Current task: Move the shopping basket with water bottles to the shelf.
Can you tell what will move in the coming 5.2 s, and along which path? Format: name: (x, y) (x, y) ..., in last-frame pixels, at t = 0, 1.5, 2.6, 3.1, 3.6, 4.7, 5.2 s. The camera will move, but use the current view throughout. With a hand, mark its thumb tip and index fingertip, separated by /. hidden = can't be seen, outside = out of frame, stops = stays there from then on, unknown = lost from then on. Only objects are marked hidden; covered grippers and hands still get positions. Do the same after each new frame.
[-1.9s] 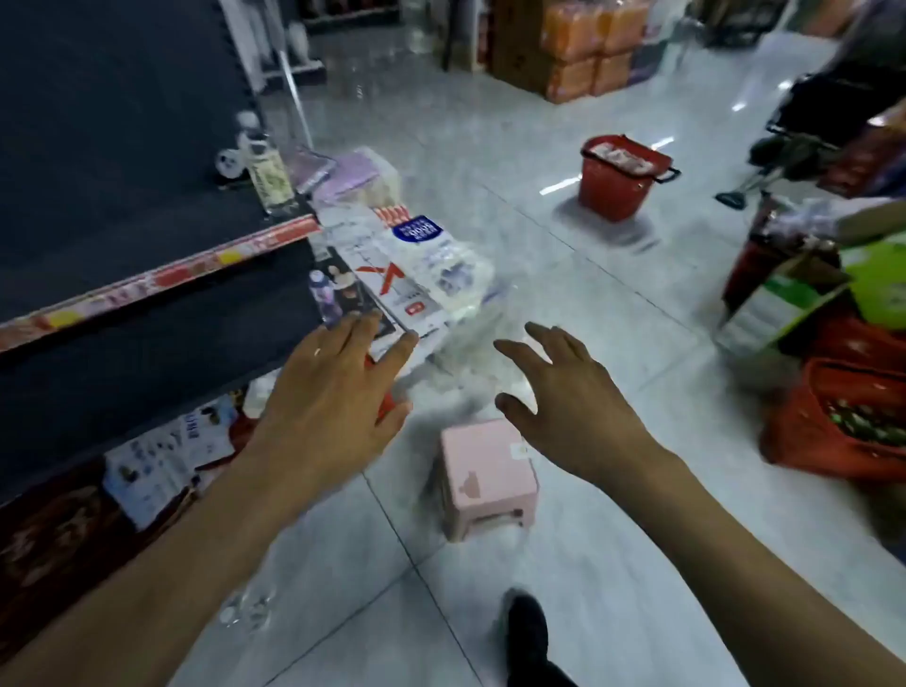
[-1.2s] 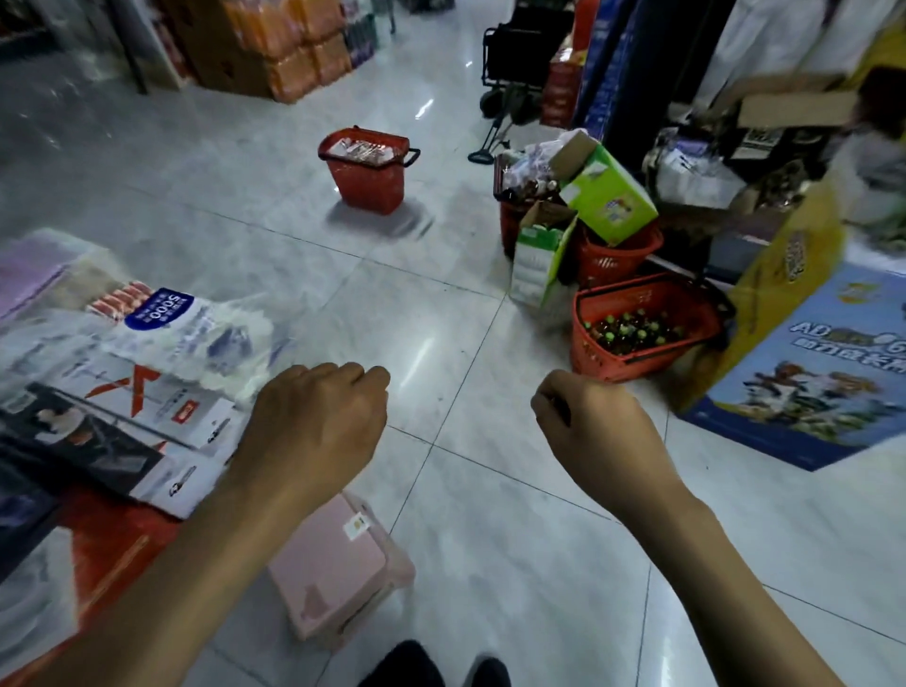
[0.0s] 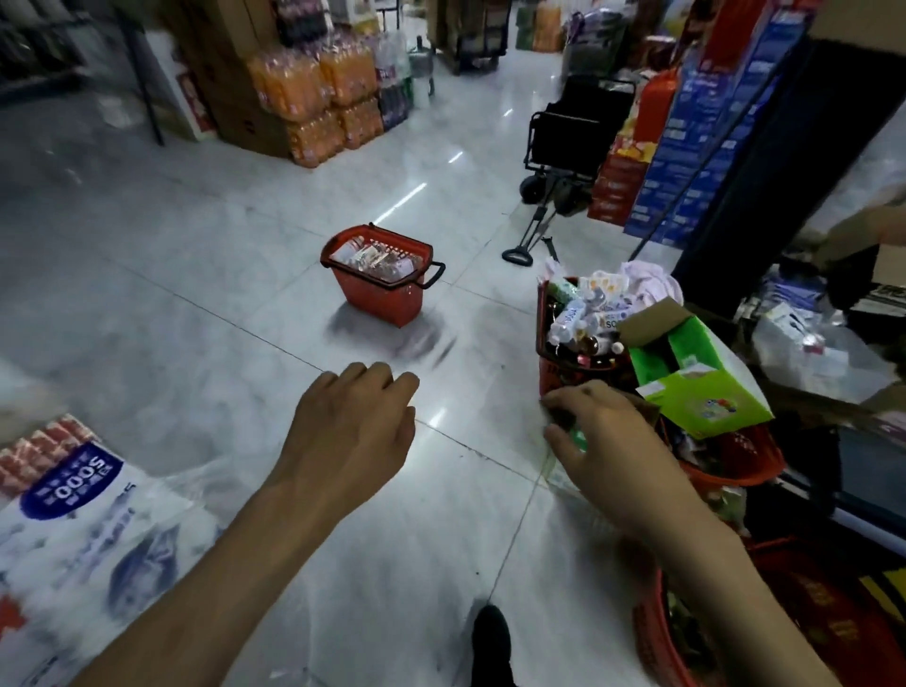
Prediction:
red shopping basket: (379, 273) (379, 273) (381, 274) (381, 289) (382, 268) (458, 337) (442, 472)
left hand: (403, 411)/(400, 400) (333, 126)/(333, 127) (344, 224)/(337, 222) (343, 242)/(338, 244) (360, 198)/(358, 199) (562, 255)/(564, 250) (606, 441)/(613, 445)
right hand: (545, 427)/(540, 402) (386, 141)/(385, 144) (410, 245)/(424, 255) (411, 262)/(418, 270) (413, 242)/(420, 246) (380, 296)/(372, 298) (311, 421)/(299, 433)

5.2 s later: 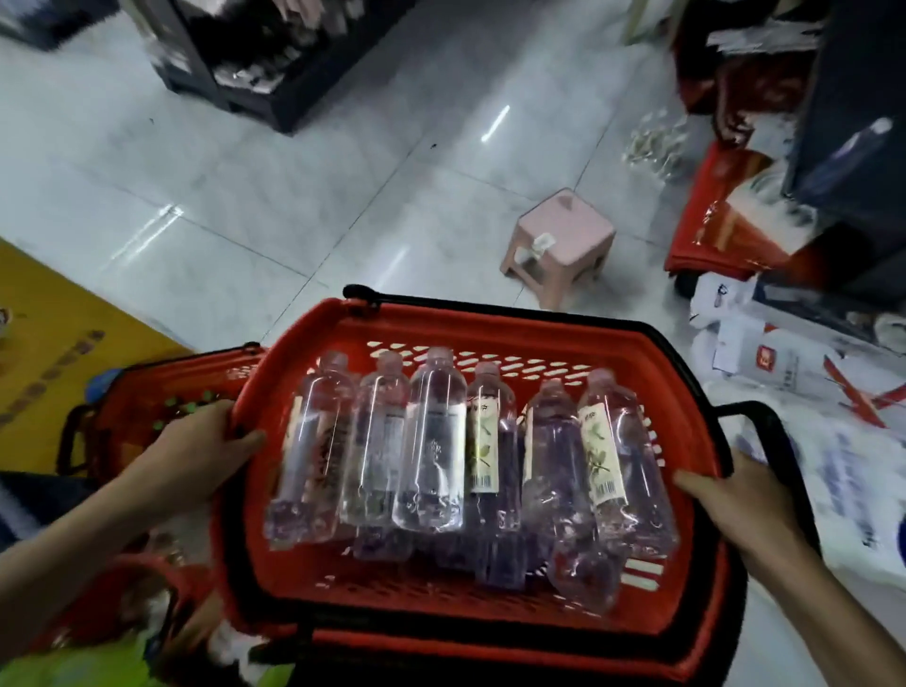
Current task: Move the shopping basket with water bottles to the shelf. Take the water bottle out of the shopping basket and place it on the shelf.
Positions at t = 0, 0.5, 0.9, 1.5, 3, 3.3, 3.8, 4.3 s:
red shopping basket: (478, 484) (501, 233) (543, 122) (566, 26) (588, 64) (559, 111) (551, 140) (549, 132)
left hand: (265, 438)/(258, 436) (366, 137)/(354, 140) (441, 29)/(428, 30) outside outside (519, 52)/(515, 54) (497, 97)/(485, 106) (504, 99)/(500, 104)
right hand: (672, 475)/(678, 459) (652, 219)/(667, 215) (669, 91)/(681, 92) outside (672, 19)/(675, 16) (635, 73)/(638, 72) (615, 96)/(616, 92) (617, 92)/(625, 91)

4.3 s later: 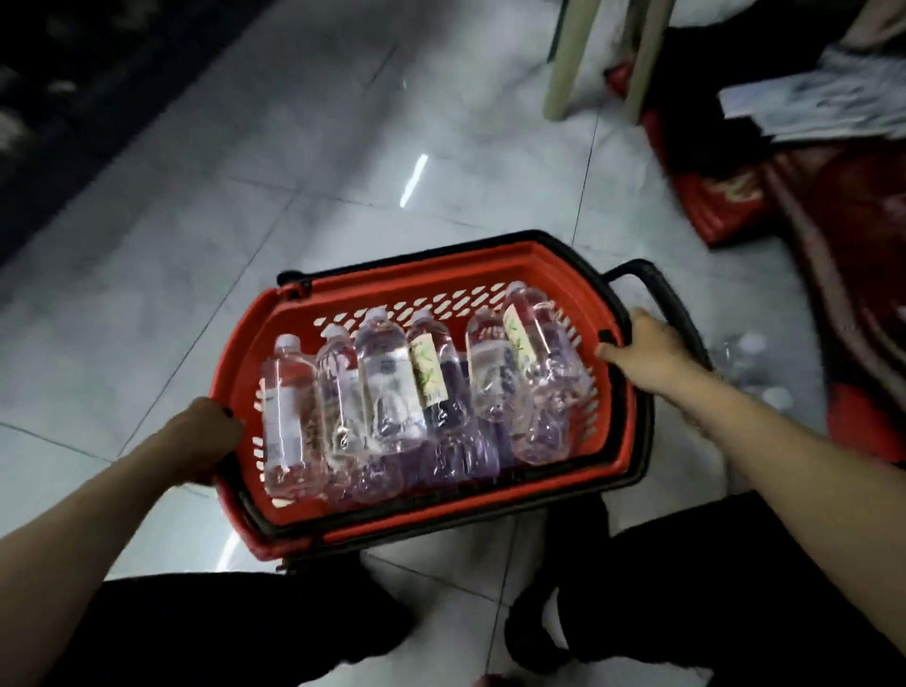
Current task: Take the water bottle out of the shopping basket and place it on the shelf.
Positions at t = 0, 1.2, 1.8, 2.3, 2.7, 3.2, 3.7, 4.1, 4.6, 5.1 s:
clear bottle with floral label: (389, 382) (411, 374) (441, 322) (598, 345) hidden hidden hidden hidden hidden hidden
clear bottle with floral label: (544, 347) (531, 357) (512, 313) (703, 354) hidden hidden hidden hidden hidden hidden
left hand: (232, 427)/(224, 444) (406, 352)/(408, 358) (441, 320)/(450, 311) (684, 458)/(593, 269) unknown
right hand: (596, 350)/(618, 336) (498, 354)/(506, 348) (498, 300)/(483, 308) (696, 361)/(635, 306) unknown

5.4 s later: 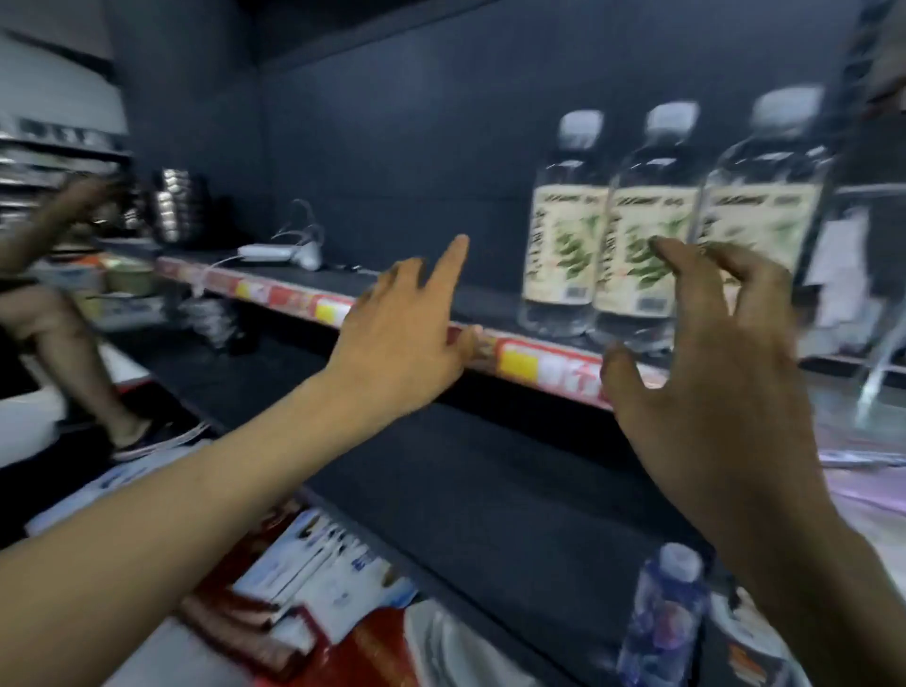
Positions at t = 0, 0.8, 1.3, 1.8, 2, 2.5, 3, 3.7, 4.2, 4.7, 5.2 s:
clear bottle with floral label: hidden hidden hidden hidden hidden hidden outside (361, 260) (412, 223) (430, 226) (427, 222)
clear bottle with floral label: hidden hidden hidden outside hidden outside outside (439, 250) (470, 224) (480, 225) (475, 220)

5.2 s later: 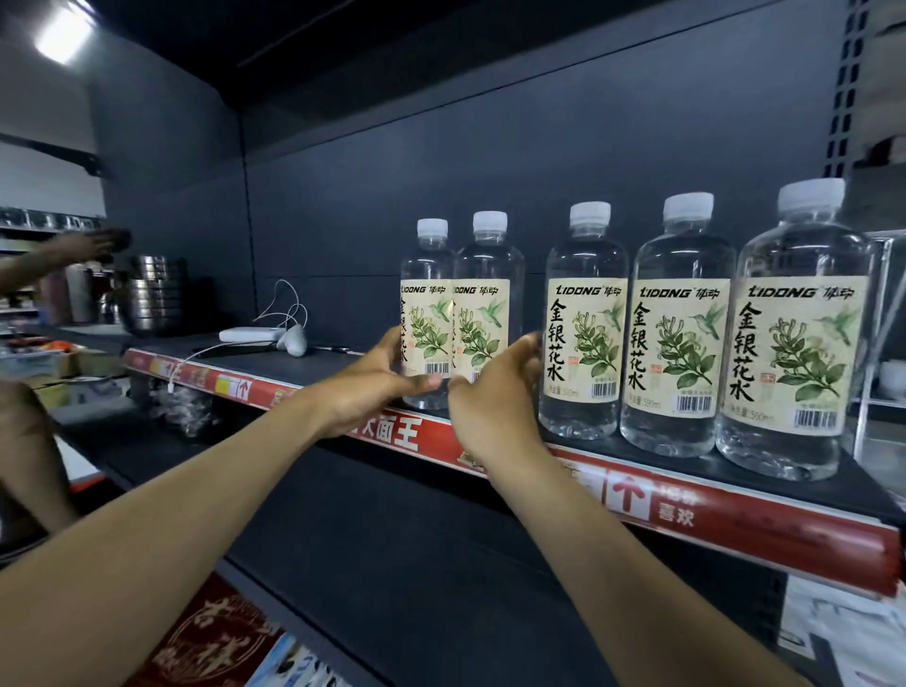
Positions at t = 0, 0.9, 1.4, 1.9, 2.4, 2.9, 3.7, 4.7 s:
clear bottle with floral label: (429, 314) (449, 319) stops
clear bottle with floral label: (486, 314) (513, 318) stops
left hand: (445, 387)/(433, 336) (368, 422)/(358, 351) unknown
right hand: (450, 376)/(537, 323) (384, 499)/(403, 410) outside unknown

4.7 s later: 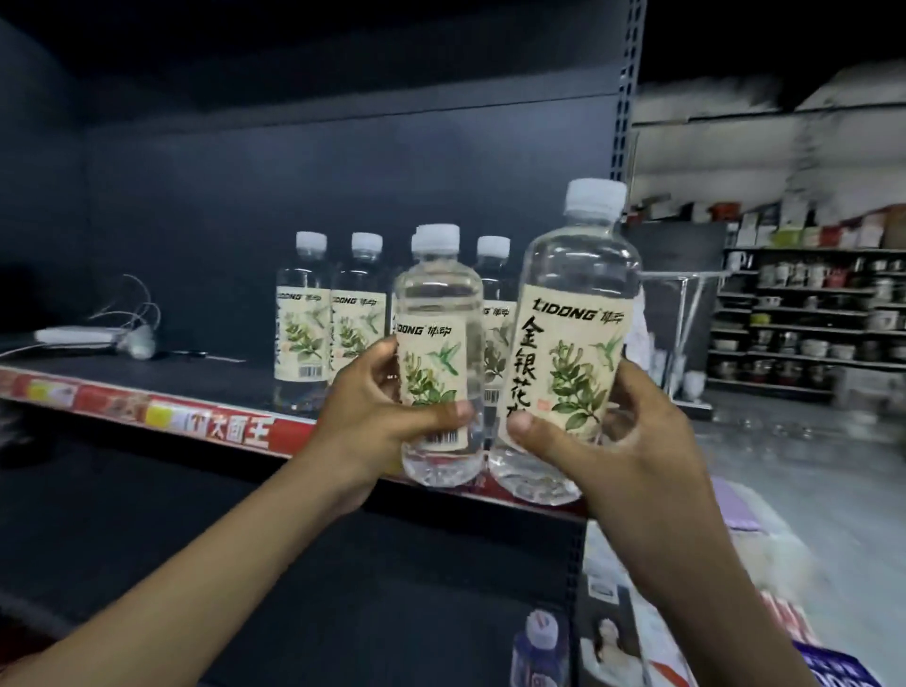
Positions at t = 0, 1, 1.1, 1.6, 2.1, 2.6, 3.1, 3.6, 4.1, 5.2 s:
clear bottle with floral label: (439, 357) (489, 340) (489, 340) (492, 339) hidden hidden hidden hidden hidden (472, 345)
left hand: (472, 430)/(431, 352) (525, 380)/(480, 342) (521, 386)/(475, 362) (511, 399)/(465, 388) outside unknown
right hand: (509, 433)/(552, 383) (522, 398)/(576, 348) (523, 402)/(574, 351) (539, 402)/(608, 343) outside/(57, 638) unknown

